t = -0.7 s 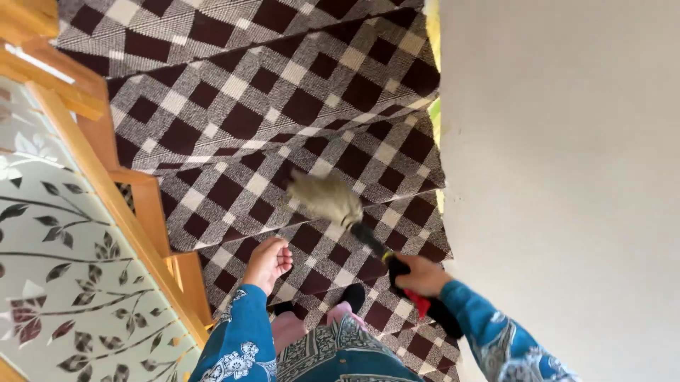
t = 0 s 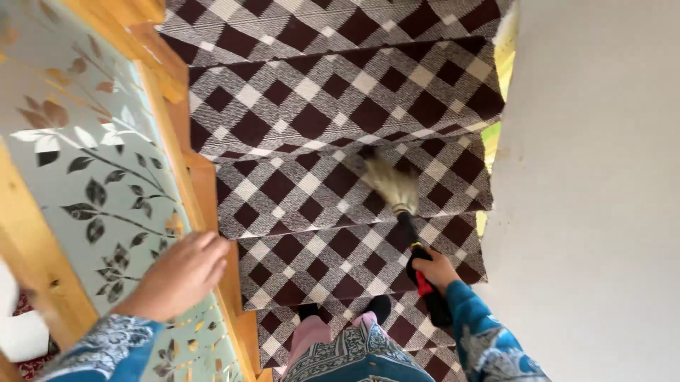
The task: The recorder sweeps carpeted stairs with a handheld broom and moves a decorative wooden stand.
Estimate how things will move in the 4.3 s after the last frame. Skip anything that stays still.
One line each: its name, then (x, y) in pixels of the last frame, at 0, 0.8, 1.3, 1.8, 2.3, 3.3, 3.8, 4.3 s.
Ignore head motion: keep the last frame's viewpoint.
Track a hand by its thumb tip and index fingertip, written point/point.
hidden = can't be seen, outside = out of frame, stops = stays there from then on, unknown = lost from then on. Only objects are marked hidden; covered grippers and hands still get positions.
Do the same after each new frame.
handheld broom with black and red handle: (408, 228) (315, 226) (312, 211) (303, 203) (246, 199) (257, 246) (278, 232) (316, 214)
left hand: (223, 262)/(224, 249) (48, 159)/(49, 144) (26, 150)/(20, 136) (28, 142)/(18, 122) (20, 136)/(12, 114) (18, 127)/(7, 110) (18, 128)/(4, 115) (28, 129)/(23, 108)
right hand: (411, 265)/(418, 247) (327, 252)/(328, 245) (315, 239)/(317, 230) (310, 238)/(314, 228) (266, 228)/(266, 211) (279, 259)/(276, 249) (291, 261)/(294, 238) (323, 245)/(328, 227)

